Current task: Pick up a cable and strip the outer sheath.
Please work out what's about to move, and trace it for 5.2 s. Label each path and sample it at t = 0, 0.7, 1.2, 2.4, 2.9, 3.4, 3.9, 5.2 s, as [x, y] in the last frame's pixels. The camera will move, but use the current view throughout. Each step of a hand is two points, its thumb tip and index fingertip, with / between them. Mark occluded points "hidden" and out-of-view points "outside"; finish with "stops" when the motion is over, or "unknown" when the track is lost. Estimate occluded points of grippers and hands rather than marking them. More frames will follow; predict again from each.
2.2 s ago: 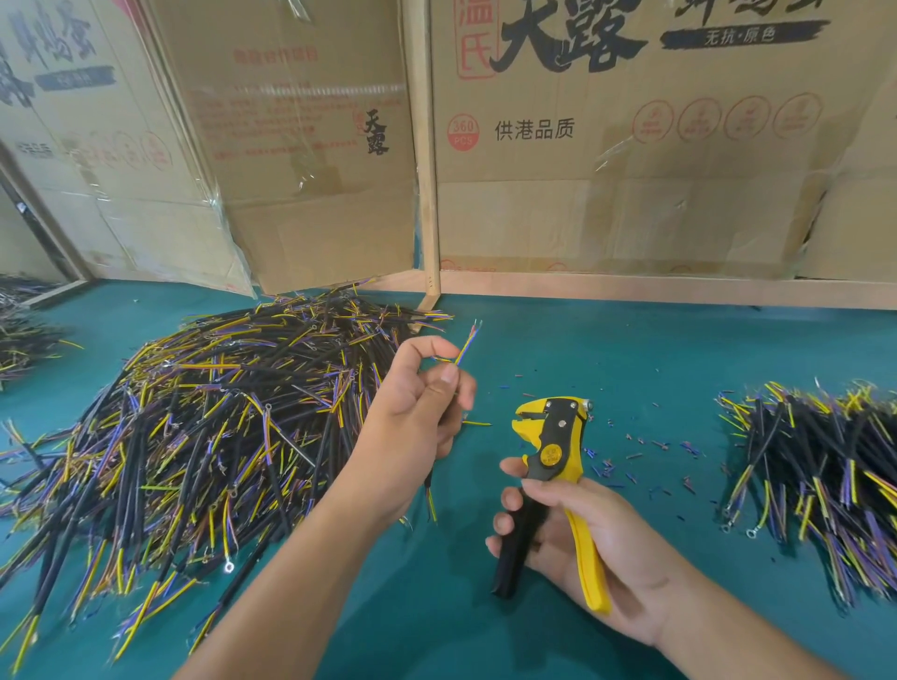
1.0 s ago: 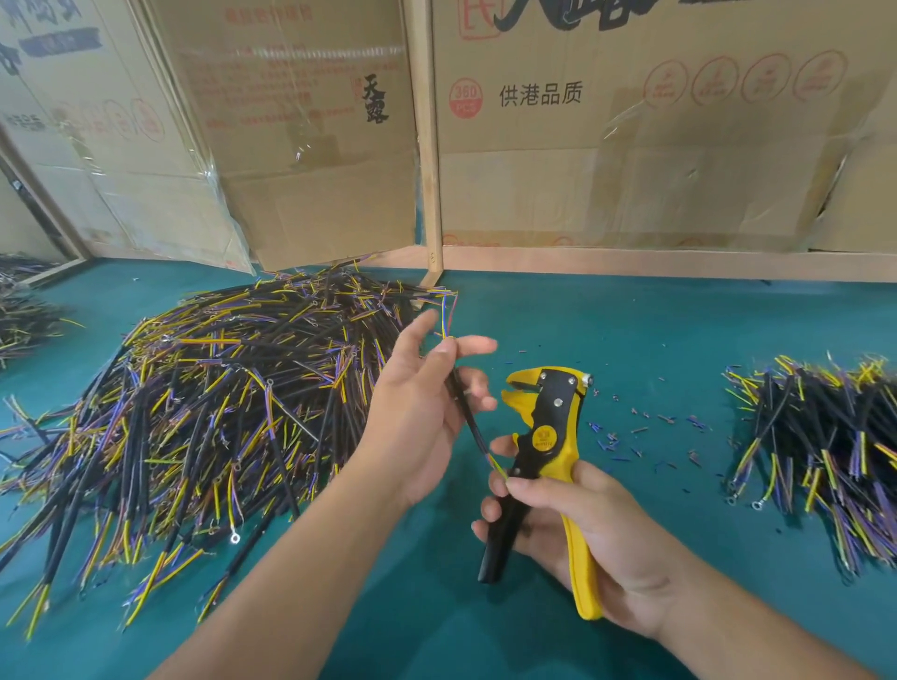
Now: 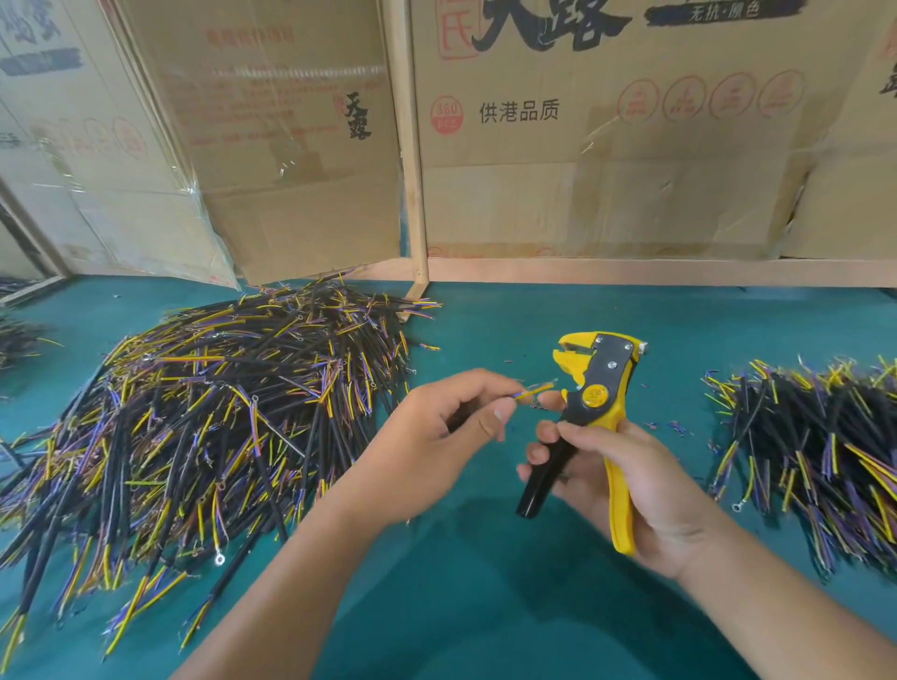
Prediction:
yellow and black wire stripper: [593, 412] [585, 417] [571, 439] [552, 464] [551, 473] [552, 473] [554, 470] [558, 469]
black cable with yellow and purple wires: [465, 414] [469, 394] [468, 396] [441, 381] [462, 382] [470, 382] stops
left hand: [507, 403]/[523, 403] [488, 387]/[494, 385] [464, 398]/[478, 396] [458, 382]/[451, 391] [478, 375]/[458, 410] [483, 374]/[472, 406] [479, 381]/[466, 406] [470, 394]/[473, 410]
right hand: [552, 429]/[530, 399] [545, 424]/[523, 410] [533, 461]/[507, 435] [525, 501]/[496, 478] [524, 510]/[493, 484] [520, 512]/[494, 484] [516, 488]/[498, 483] [521, 471]/[517, 507]

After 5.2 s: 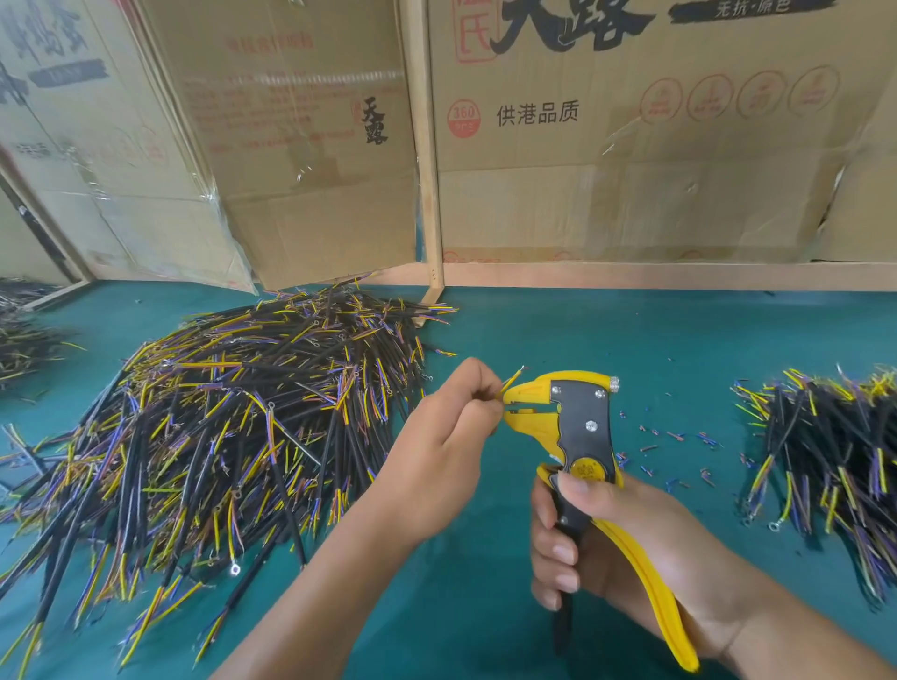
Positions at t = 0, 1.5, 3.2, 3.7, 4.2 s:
yellow and black wire stripper: [586, 485] [609, 460] hidden hidden hidden
left hand: [492, 404]/[494, 420] [505, 385]/[518, 385] unknown
right hand: [547, 487]/[542, 525] [570, 450]/[582, 508] unknown

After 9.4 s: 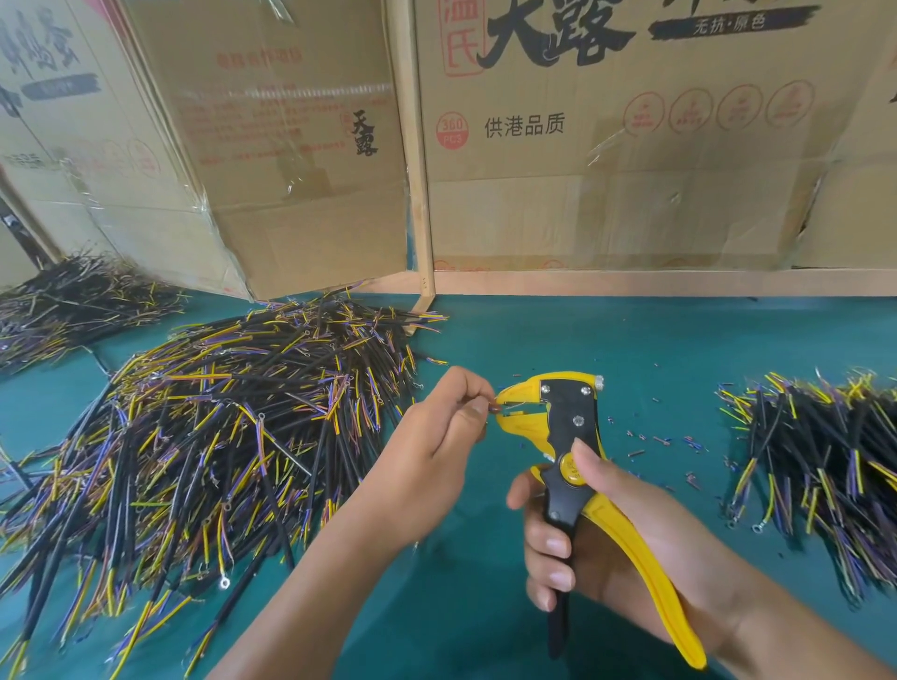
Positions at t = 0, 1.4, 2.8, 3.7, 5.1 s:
yellow and black wire stripper: [575, 482] [598, 463] [594, 463] [593, 466] [622, 443]
black cable with yellow and purple wires: [476, 407] [462, 423] [504, 451] [508, 457] [523, 447]
left hand: [478, 396]/[491, 415] [504, 419]/[507, 425] [533, 462]/[531, 468] [536, 476]/[527, 470] [583, 439]/[573, 448]
right hand: [569, 439]/[498, 505] [490, 327]/[402, 436] [554, 463]/[551, 486] [545, 464]/[548, 486] [572, 439]/[577, 450]

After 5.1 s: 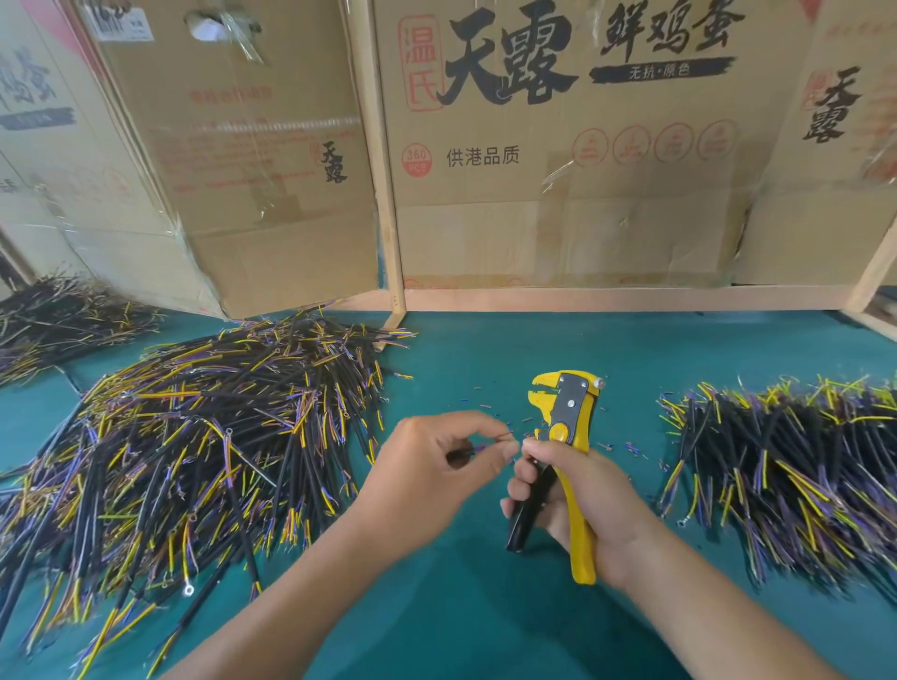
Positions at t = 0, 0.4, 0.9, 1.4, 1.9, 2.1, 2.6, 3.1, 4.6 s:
yellow and black wire stripper: [558, 449] [576, 500] [590, 405] [566, 444] [565, 442] [566, 444] [582, 428] [559, 442] [553, 439]
black cable with yellow and purple wires: [462, 454] [631, 358] hidden hidden hidden hidden hidden hidden hidden
black cable with yellow and purple wires: hidden hidden hidden hidden hidden [376, 346] [462, 429] [461, 441] [444, 426]
left hand: [514, 445]/[507, 453] [671, 350]/[689, 406] unknown
right hand: [514, 446]/[518, 456] [548, 429]/[534, 436] [566, 422]/[557, 445] [530, 435]/[534, 452] [526, 438]/[529, 454] [526, 438]/[526, 453] [550, 416]/[530, 427] [532, 440]/[504, 447] [522, 447]/[500, 452]

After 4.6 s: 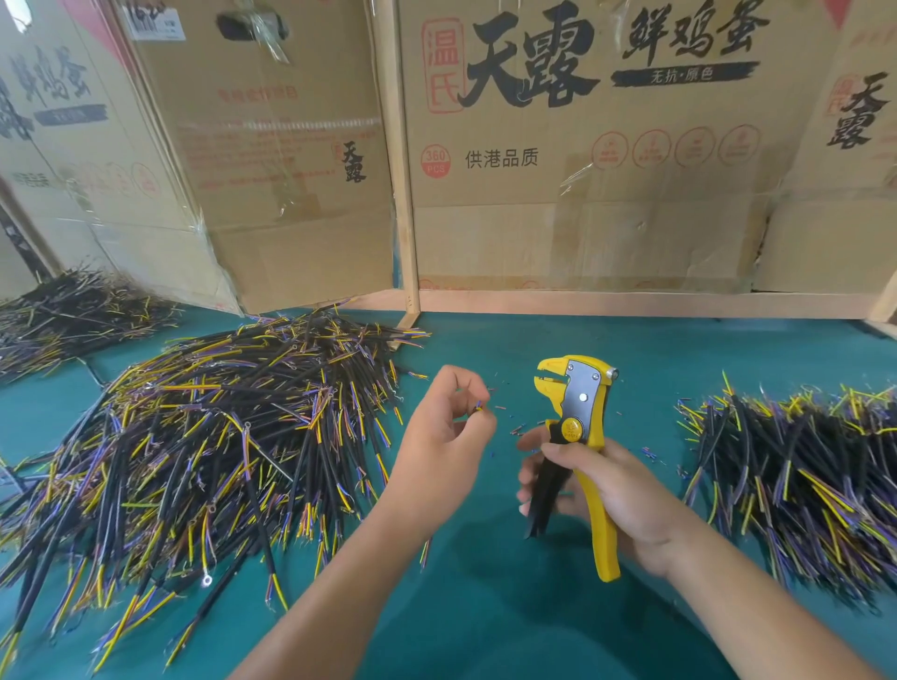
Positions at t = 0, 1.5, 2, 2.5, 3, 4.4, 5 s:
yellow and black wire stripper: [572, 442] [568, 475] [566, 481] [557, 483] [563, 477] [561, 471] [564, 486]
black cable with yellow and purple wires: [462, 425] [467, 432] [466, 430] [463, 430] [463, 430] [453, 434] [461, 447]
left hand: [483, 419]/[485, 405] [488, 443]/[488, 406] [487, 441]/[488, 403] [484, 440]/[485, 404] [481, 438]/[483, 395] [484, 435]/[487, 371] [499, 455]/[512, 384]
right hand: [541, 448]/[517, 453] [529, 493]/[528, 507] [522, 477]/[535, 519] [530, 465]/[524, 519] [525, 457]/[545, 519] [524, 465]/[517, 499] [532, 503]/[538, 525]

